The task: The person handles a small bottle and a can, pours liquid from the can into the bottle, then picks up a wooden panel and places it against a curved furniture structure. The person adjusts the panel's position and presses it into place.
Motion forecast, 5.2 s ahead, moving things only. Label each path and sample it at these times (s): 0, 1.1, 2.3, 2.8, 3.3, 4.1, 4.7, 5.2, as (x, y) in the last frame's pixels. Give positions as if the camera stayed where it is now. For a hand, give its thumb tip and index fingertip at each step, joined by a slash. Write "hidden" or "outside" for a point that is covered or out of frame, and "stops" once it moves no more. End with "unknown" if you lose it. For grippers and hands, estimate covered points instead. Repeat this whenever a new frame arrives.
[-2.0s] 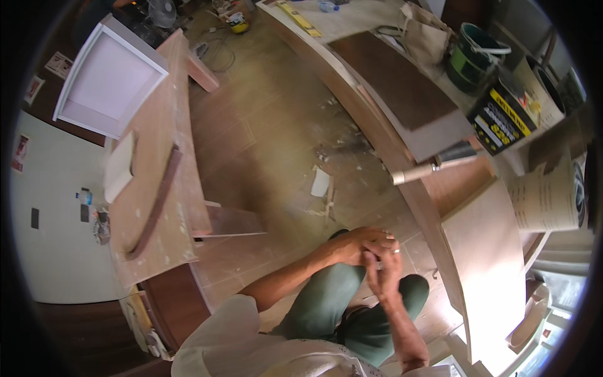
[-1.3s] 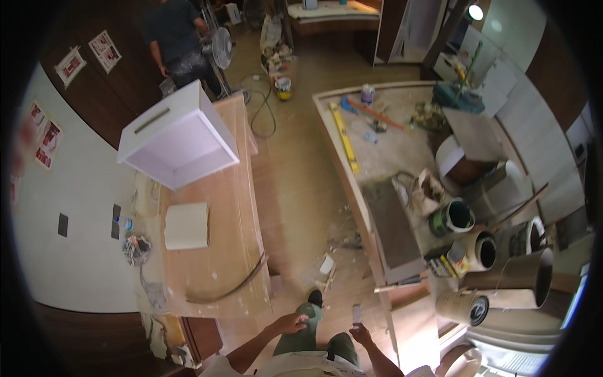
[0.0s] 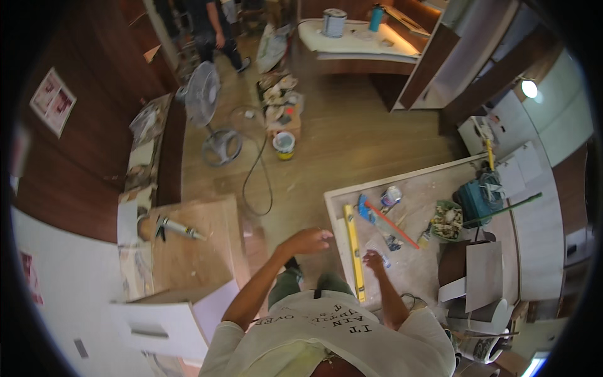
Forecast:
gray flat scraper: hidden hidden hidden outside outside (425, 364) outside outside
left hand: (327, 244)/(330, 234) (207, 2)/outside unknown
right hand: (367, 256)/(366, 248) (351, 270)/(349, 270) (280, 265)/(280, 264) (263, 345)/(263, 343) outside outside outside outside

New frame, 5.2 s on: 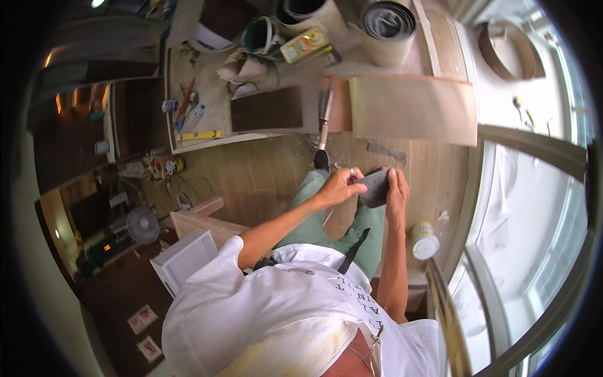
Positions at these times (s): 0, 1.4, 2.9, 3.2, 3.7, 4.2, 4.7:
gray flat scraper: (374, 187) (298, 255) (260, 228) (225, 240) (188, 251) (146, 219) (133, 222)
left hand: (364, 189)/(362, 185) (292, 253)/(300, 243) (261, 241)/(251, 237) (238, 244)/(231, 239) (180, 261)/(181, 254) (144, 223)/(146, 220) (130, 228)/(133, 226)
right hand: (394, 169)/(386, 176) (299, 245)/(301, 242) (272, 204)/(277, 209) (246, 231)/(258, 238) (178, 238)/(178, 236) (140, 210)/(142, 209) (128, 219)/(130, 217)

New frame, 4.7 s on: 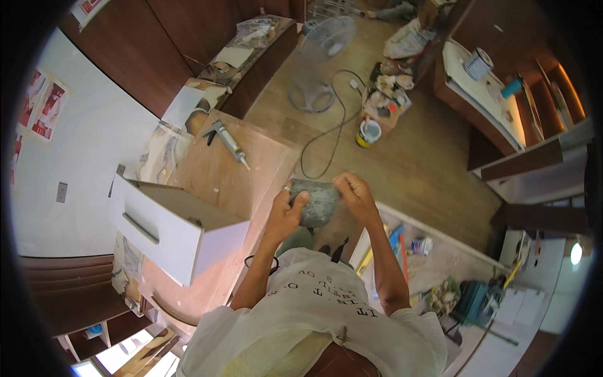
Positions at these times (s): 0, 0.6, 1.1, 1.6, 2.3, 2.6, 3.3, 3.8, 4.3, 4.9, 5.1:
gray flat scraper: (316, 202) (304, 80) (253, 65) (213, 24) (208, 35) (211, 33) (206, 51) (234, 61) (280, 80) (374, 174) (394, 188)
small clear glue bottle: hidden (261, 14) (261, 14) (261, 14) hidden hidden (192, 73) (209, 108) (257, 125) (349, 212) (364, 219)
red bottle cap: hidden (260, 9) (260, 9) (260, 9) hidden hidden (189, 57) (190, 97) (244, 117) (348, 217) (369, 225)
left hand: (306, 193)/(308, 191) (298, 75)/(297, 77) (248, 62)/(246, 65) (206, 24)/(208, 26) (201, 33)/(200, 34) (204, 31)/(202, 33) (190, 48)/(176, 58) (206, 74)/(199, 93) (253, 84)/(238, 100) (355, 191)/(360, 206) (372, 200)/(375, 213)
right hand: (334, 183)/(334, 189) (318, 72)/(319, 73) (254, 46)/(254, 46) (257, 24)/(257, 24) (263, 17)/(265, 14) (263, 10)/(264, 9) (184, 40)/(182, 41) (195, 73)/(191, 78) (258, 68)/(264, 75) (368, 198)/(362, 207) (385, 214)/(385, 221)

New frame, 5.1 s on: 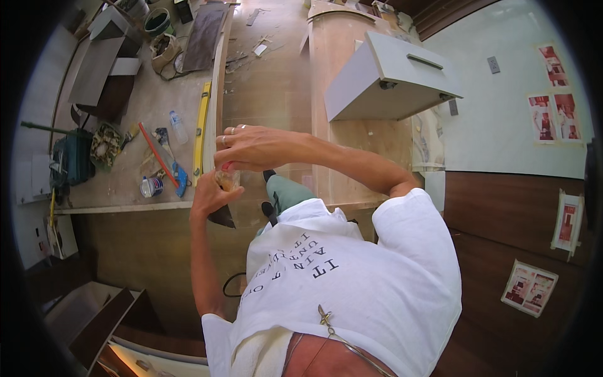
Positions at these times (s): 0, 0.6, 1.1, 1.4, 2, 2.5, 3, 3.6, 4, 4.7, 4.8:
gray flat scraper: (222, 216) (179, 114) (194, 34) (206, 11) outside outside outside outside hidden hidden hidden
small clear glue bottle: (227, 177) (186, 106) (208, 35) (220, 16) (221, 6) outside outside (207, 60) (256, 35) (250, 6) (254, 8)
red bottle cap: (227, 166) (203, 41) (250, 9) outside (334, 62) hidden hidden hidden hidden (339, 37) (339, 37)
left hand: (240, 189)/(228, 180) (197, 94)/(191, 91) (215, 25)/(213, 22) (227, 5)/(227, 3) outside outside outside outside/(189, 3) outside outside outside
right hand: (229, 172)/(224, 166) (202, 43)/(200, 36) (246, 10)/(249, 8) outside (329, 60)/(332, 61) (342, 45)/(349, 47) outside (180, 6)/(198, 1) (173, 17)/(192, 6) (180, 13)/(177, 4) (180, 14)/(177, 4)

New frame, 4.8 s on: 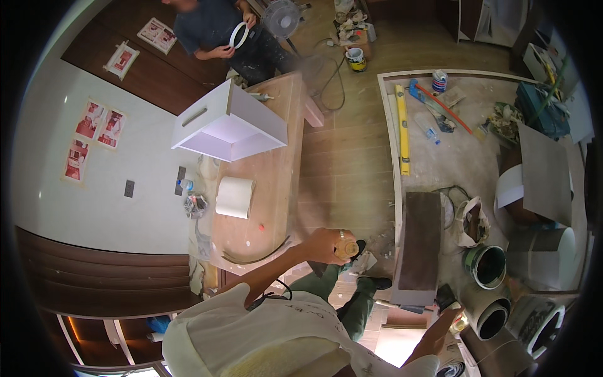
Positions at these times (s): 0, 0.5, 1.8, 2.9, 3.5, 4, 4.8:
small clear glue bottle: (346, 247) (338, 233) (266, 162) (230, 192) (225, 203) (220, 213) (233, 197)
left hand: (347, 263)/(351, 242) (339, 247)/(342, 228) (279, 164)/(271, 150) (243, 194)/(235, 180) (234, 205)/(227, 192) (230, 212)/(221, 202) (239, 201)/(231, 188)
right hand: (459, 306)/(464, 324) (460, 309)/(462, 327) (296, 65)/(303, 62) (292, 88)/(289, 85) (267, 90)/(266, 84) (243, 87)/(240, 82) (337, 177)/(336, 170)

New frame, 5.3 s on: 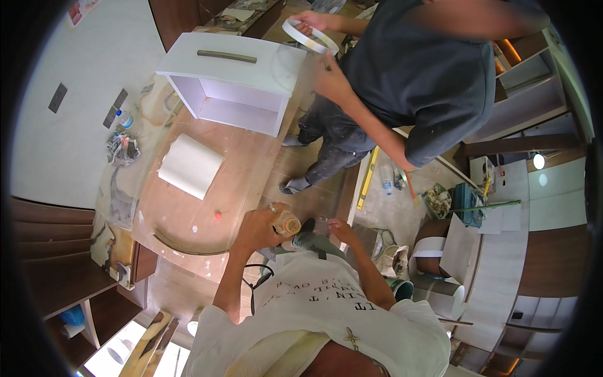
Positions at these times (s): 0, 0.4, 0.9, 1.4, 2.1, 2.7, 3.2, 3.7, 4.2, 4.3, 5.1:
gray flat scraper: (283, 259) (295, 276) (310, 294) hidden hidden hidden hidden hidden hidden hidden hidden
small clear glue bottle: (287, 223) (301, 238) (323, 271) (326, 302) (337, 304) (362, 303) (343, 286) (335, 280) (331, 264) (332, 260) (337, 253)
black and yellow adhesive can: hidden hidden (373, 319) (373, 319) (374, 336) (392, 341) (392, 323) (377, 321) (380, 327) (382, 322) (385, 313)
left hand: (292, 233)/(286, 211) (303, 246)/(299, 223) (326, 282)/(336, 263) (322, 312)/(332, 300) (332, 312)/(338, 300) (353, 313)/(361, 300) (332, 299)/(341, 284) (323, 293)/(332, 277) (315, 273)/(328, 256) (316, 272)/(329, 255) (325, 265)/(336, 247)
right hand: (328, 226)/(327, 220) (322, 244)/(321, 240) (343, 287)/(341, 301) (365, 305)/(349, 320) (357, 326)/(365, 335) (388, 347)/(396, 354) (390, 332)/(415, 328) (374, 331)/(406, 323) (376, 339)/(416, 319) (376, 337)/(418, 316) (386, 330)/(426, 296)

